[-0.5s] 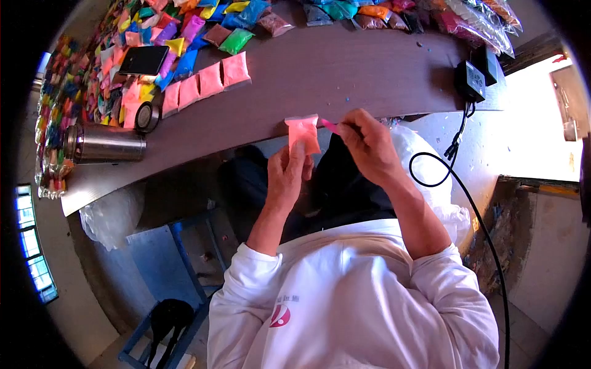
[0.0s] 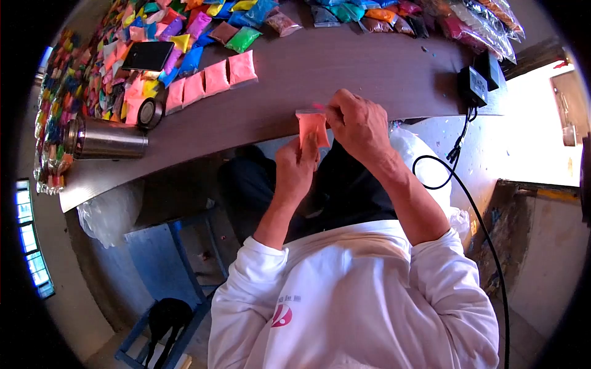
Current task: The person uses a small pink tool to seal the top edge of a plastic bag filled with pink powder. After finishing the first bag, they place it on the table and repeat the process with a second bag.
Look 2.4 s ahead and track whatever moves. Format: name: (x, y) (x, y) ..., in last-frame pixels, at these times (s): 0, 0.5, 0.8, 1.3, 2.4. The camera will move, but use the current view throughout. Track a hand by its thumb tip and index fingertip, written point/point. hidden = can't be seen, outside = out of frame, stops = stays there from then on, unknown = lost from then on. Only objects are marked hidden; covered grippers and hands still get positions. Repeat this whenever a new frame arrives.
small plastic bag of pink powder: (312, 128) (312, 137) (323, 170) (319, 157) (319, 162)
small pink tool: (322, 108) (324, 113) (329, 150) (327, 159) (337, 174)
left hand: (316, 133)/(319, 152) (312, 139)/(318, 158) (316, 162)/(321, 179) (305, 158)/(313, 163) (317, 169)/(322, 165)
right hand: (331, 108)/(337, 110) (319, 108)/(321, 103) (328, 157)/(321, 149) (332, 162)/(330, 160) (345, 161)/(324, 157)

